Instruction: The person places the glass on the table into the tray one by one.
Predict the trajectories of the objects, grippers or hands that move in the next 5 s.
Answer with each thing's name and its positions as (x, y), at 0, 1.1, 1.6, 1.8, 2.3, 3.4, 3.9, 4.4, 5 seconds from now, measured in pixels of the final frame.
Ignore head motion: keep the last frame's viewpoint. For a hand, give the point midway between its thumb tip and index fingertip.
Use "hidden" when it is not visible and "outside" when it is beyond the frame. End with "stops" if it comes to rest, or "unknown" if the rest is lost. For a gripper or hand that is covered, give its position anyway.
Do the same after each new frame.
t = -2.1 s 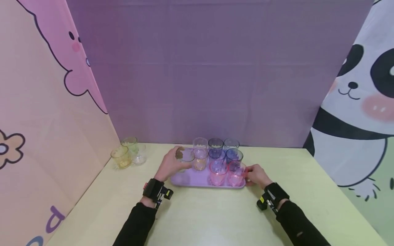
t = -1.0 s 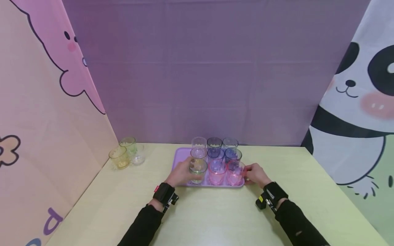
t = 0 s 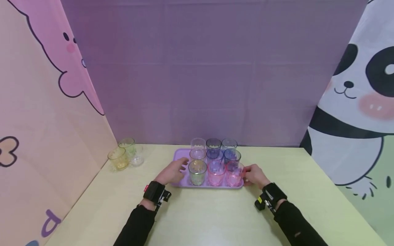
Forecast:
yellow-tinted glass: (119, 159) (119, 159) (119, 159) (119, 159) (121, 159) (116, 151) (131, 143) (154, 143) (173, 142)
left hand: (188, 167) (134, 149) (122, 154) (121, 155) (121, 156) (118, 144) (133, 135) (158, 136) (176, 138)

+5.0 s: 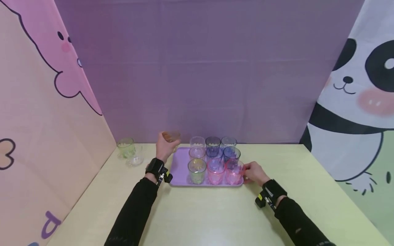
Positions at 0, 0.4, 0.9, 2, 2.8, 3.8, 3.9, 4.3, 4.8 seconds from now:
yellow-tinted glass: (172, 141) (178, 144) (180, 146) stops
left hand: (175, 137) (180, 140) (182, 143) (182, 145) (165, 141) (135, 150) (135, 151) (136, 153) (138, 148)

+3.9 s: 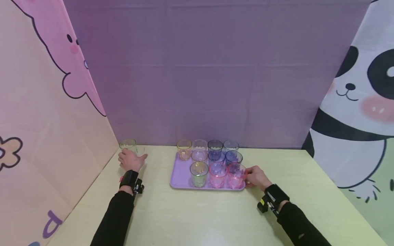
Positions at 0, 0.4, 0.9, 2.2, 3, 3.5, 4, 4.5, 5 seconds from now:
clear glass: (139, 155) (138, 156) (140, 154) (170, 152) (177, 157) (181, 161) stops
left hand: (138, 152) (138, 154) (141, 150) (174, 148) (182, 153) (184, 157) (184, 157) (181, 157) (160, 150)

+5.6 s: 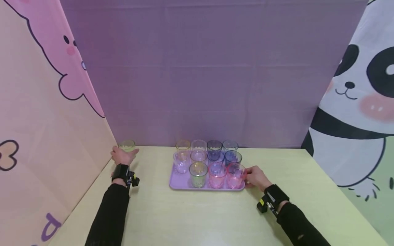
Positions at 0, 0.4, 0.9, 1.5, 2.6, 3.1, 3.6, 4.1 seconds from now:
green-tinted glass: (127, 149) (127, 149) (130, 149) (131, 154) (151, 158) (164, 163) (170, 166) (173, 169)
left hand: (128, 148) (128, 147) (128, 146) (131, 148) (156, 152) (170, 158) (175, 162) (178, 166)

